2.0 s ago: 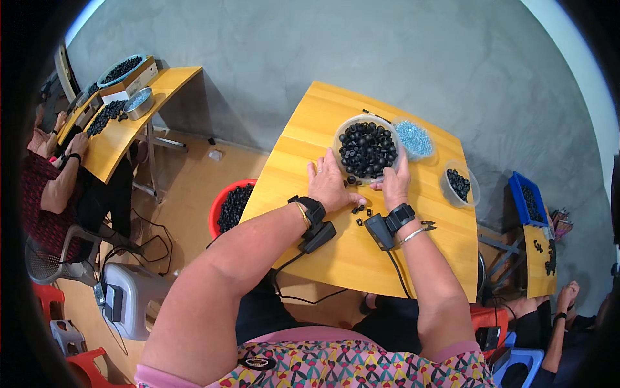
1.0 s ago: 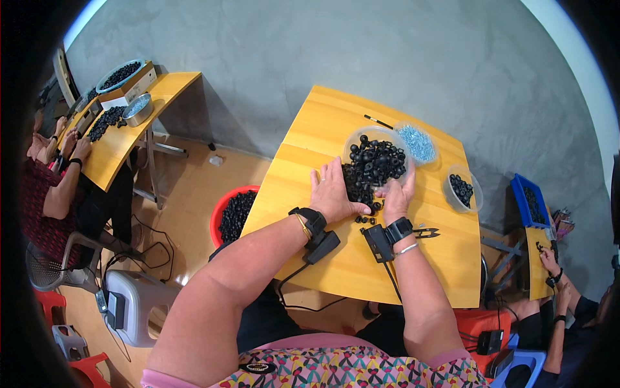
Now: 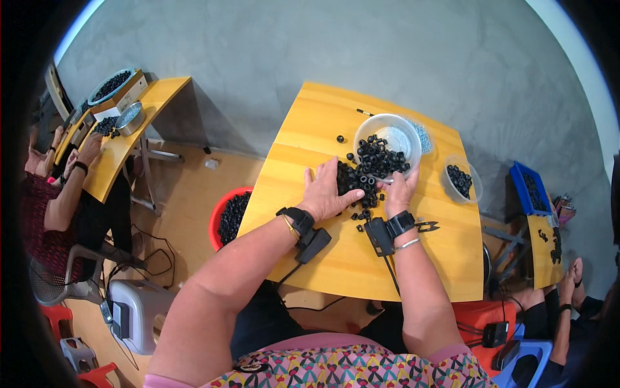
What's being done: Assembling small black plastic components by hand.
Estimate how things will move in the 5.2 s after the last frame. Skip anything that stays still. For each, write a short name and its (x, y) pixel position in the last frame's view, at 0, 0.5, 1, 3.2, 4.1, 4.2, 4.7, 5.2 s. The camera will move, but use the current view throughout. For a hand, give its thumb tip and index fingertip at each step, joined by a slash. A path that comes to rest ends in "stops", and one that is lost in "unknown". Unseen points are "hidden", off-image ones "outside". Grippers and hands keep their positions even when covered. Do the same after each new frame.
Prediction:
large clear plastic bowl of black parts: (387, 148) (389, 144) (393, 138) (353, 126) (348, 122) stops
left hand: (361, 199)/(331, 160) (359, 200)/(332, 162) (350, 190)/(331, 162) (340, 201)/(318, 177) (342, 218)/(323, 177) (339, 215)/(322, 177) (337, 226)/(317, 184) (337, 239)/(324, 207)
right hand: (393, 176)/(412, 158) (398, 170)/(407, 155) (409, 159)/(406, 155) (378, 145)/(377, 141) (371, 198)/(381, 186) (364, 196)/(374, 185) (365, 213)/(370, 207) (389, 226)/(390, 225)

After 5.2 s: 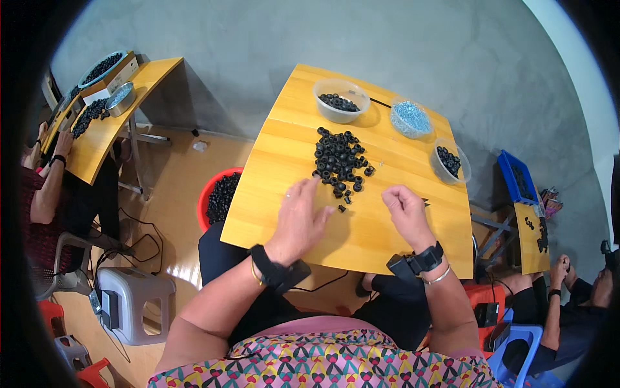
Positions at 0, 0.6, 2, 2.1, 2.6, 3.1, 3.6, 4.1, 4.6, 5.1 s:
handful of small metal springs: hidden hidden hidden (409, 113) (407, 118) (383, 148) stops
round black plastic housing: hidden hidden hidden hidden hidden hidden hidden hidden (343, 205) (360, 232)
tiny metal spring: hidden hidden hidden hidden hidden hidden hidden hidden (398, 224) (370, 234)
left hand: (330, 213)/(317, 180) (346, 236)/(348, 221) (348, 225)/(348, 204) (349, 226)/(347, 209) (347, 221)/(344, 215) (346, 219)/(341, 213) (345, 216)/(339, 209) (347, 213)/(339, 211) (341, 206)/(337, 217) (351, 223)/(359, 241)
right hand: (381, 200)/(383, 200) (376, 181)/(380, 180) (410, 121)/(409, 116) (411, 120)/(410, 117) (402, 126)/(402, 124) (412, 173)/(410, 167) (411, 228)/(411, 220) (392, 232)/(395, 228) (394, 228)/(395, 230) (368, 238)/(369, 226)

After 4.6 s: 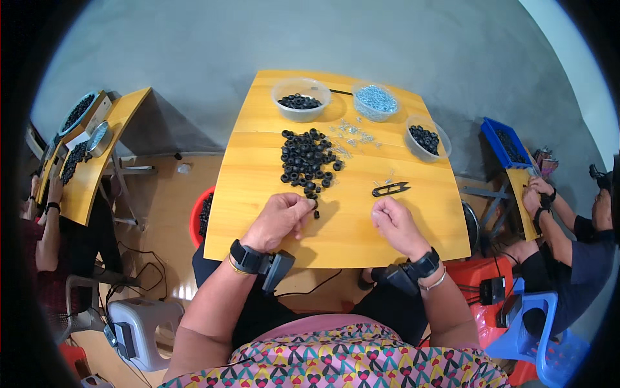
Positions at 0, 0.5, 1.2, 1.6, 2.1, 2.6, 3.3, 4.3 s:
round black plastic housing: (313, 202) (330, 227) (330, 242) (330, 242) (337, 247) (332, 241) (331, 241) (307, 230)
tiny metal spring: (376, 210) (342, 227) (351, 238) (349, 238) (345, 248) (334, 242) (333, 240) (309, 229)
left hand: (311, 203)/(310, 215) (318, 219)/(330, 236) (321, 240)/(333, 244) (319, 241)/(335, 240) (326, 247)/(341, 245) (321, 241)/(338, 240) (318, 237)/(335, 241) (297, 230)/(312, 226)
right hand: (372, 216)/(374, 217) (340, 232)/(339, 219) (352, 241)/(350, 238) (353, 239)/(345, 233) (347, 251)/(350, 246) (347, 244)/(350, 236) (336, 243)/(333, 235) (328, 217)/(327, 208)

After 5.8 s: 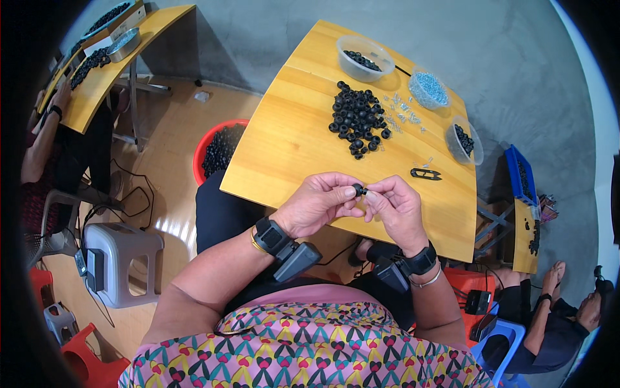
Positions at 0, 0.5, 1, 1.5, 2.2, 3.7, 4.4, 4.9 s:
round black plastic housing: (357, 189) (359, 192) (358, 196) (358, 194) (356, 197) (384, 208) (396, 221) (402, 214)
small black plastic plunger: (365, 192) (365, 195) (361, 200) (360, 197) (359, 198) (385, 211) (397, 222) (404, 214)
left hand: (348, 191)/(359, 187) (351, 194)/(359, 189) (352, 193)/(360, 198) (352, 190)/(359, 197) (352, 194)/(357, 203) (400, 264)/(404, 178) (414, 259)/(412, 201) (415, 227)/(415, 201)
right hand: (368, 198)/(369, 193) (372, 195)/(372, 197) (360, 205)/(366, 207) (360, 202)/(367, 202) (356, 206)/(353, 189) (368, 225)/(381, 197) (383, 232)/(391, 210) (396, 222)/(401, 204)

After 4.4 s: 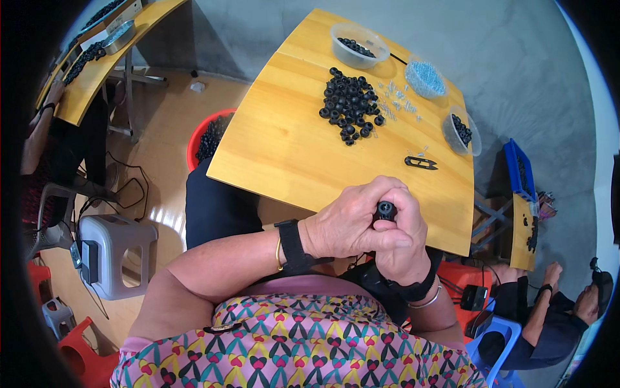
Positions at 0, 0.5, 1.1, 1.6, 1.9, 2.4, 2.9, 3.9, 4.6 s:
round black plastic housing: (386, 210) (392, 202) (390, 190) (394, 197) (384, 198) (460, 119) hidden hidden hidden
small black plastic plunger: (386, 210) (392, 202) (397, 194) (397, 198) (387, 200) (461, 120) hidden hidden hidden
left hand: (404, 251)/(403, 189) (405, 217)/(406, 189) (379, 184)/(387, 193) (384, 191)/(389, 199) (371, 191)/(376, 202) (345, 168)/(349, 169) (349, 174)/(351, 173) (348, 174)/(351, 173) (345, 163)/(351, 161)
right hand: (371, 221)/(380, 198) (386, 211)/(391, 192) (422, 192)/(403, 198) (395, 199)/(401, 201) (382, 206)/(389, 189) (456, 133)/(457, 133) (372, 143)/(376, 134) (375, 138)/(374, 137) (378, 151)/(382, 144)

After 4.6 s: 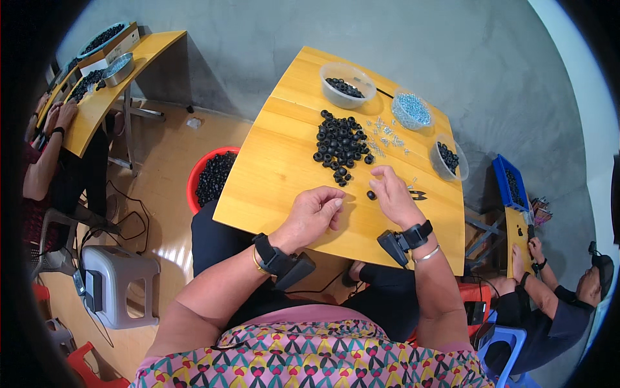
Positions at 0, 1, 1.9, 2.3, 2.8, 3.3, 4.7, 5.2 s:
round black plastic housing: (371, 195) (358, 214) (356, 218) (357, 223) (365, 229) (361, 231) (338, 202) (339, 203)
tiny metal spring: hidden hidden (391, 217) (381, 224) (371, 230) (362, 231) (339, 202) (340, 203)
left hand: (339, 202)/(345, 199) (350, 217)/(358, 215) (352, 227)/(356, 218) (353, 229)/(356, 223) (360, 237)/(366, 229) (356, 237)/(362, 231) (330, 205)/(340, 198) (333, 206)/(342, 200)
right hand: (369, 187)/(373, 180) (358, 229)/(357, 211) (399, 216)/(383, 221) (388, 223)/(380, 222) (373, 229)/(377, 225) (373, 233)/(371, 225) (360, 205)/(351, 200) (355, 207)/(354, 203)

